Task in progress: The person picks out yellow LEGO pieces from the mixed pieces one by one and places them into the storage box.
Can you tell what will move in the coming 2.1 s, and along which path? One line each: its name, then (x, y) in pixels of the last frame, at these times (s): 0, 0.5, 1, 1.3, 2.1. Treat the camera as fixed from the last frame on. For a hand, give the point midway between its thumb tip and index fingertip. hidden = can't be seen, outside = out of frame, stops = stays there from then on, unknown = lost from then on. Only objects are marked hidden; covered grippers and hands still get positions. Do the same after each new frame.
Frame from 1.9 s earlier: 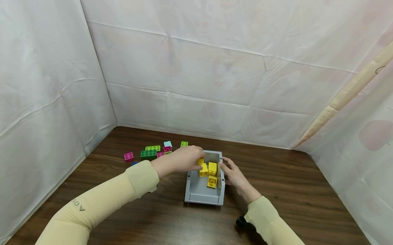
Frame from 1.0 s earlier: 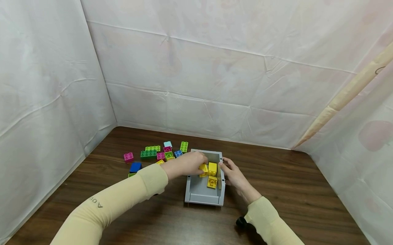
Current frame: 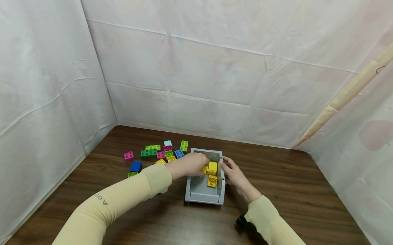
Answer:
small narrow yellow LEGO brick: (205, 169) (204, 173) (206, 175) stops

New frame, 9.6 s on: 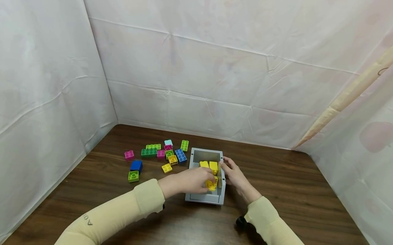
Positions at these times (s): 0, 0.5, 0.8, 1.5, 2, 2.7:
left hand: (212, 190) (212, 192) (212, 192) (214, 192) (216, 190) (208, 173)

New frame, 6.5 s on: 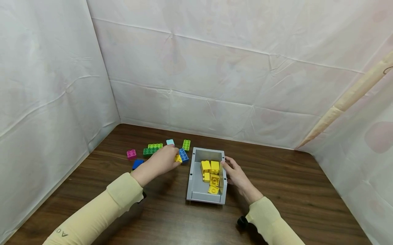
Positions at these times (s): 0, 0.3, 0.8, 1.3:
yellow flat square LEGO piece: hidden (185, 157) (199, 158) (208, 165)

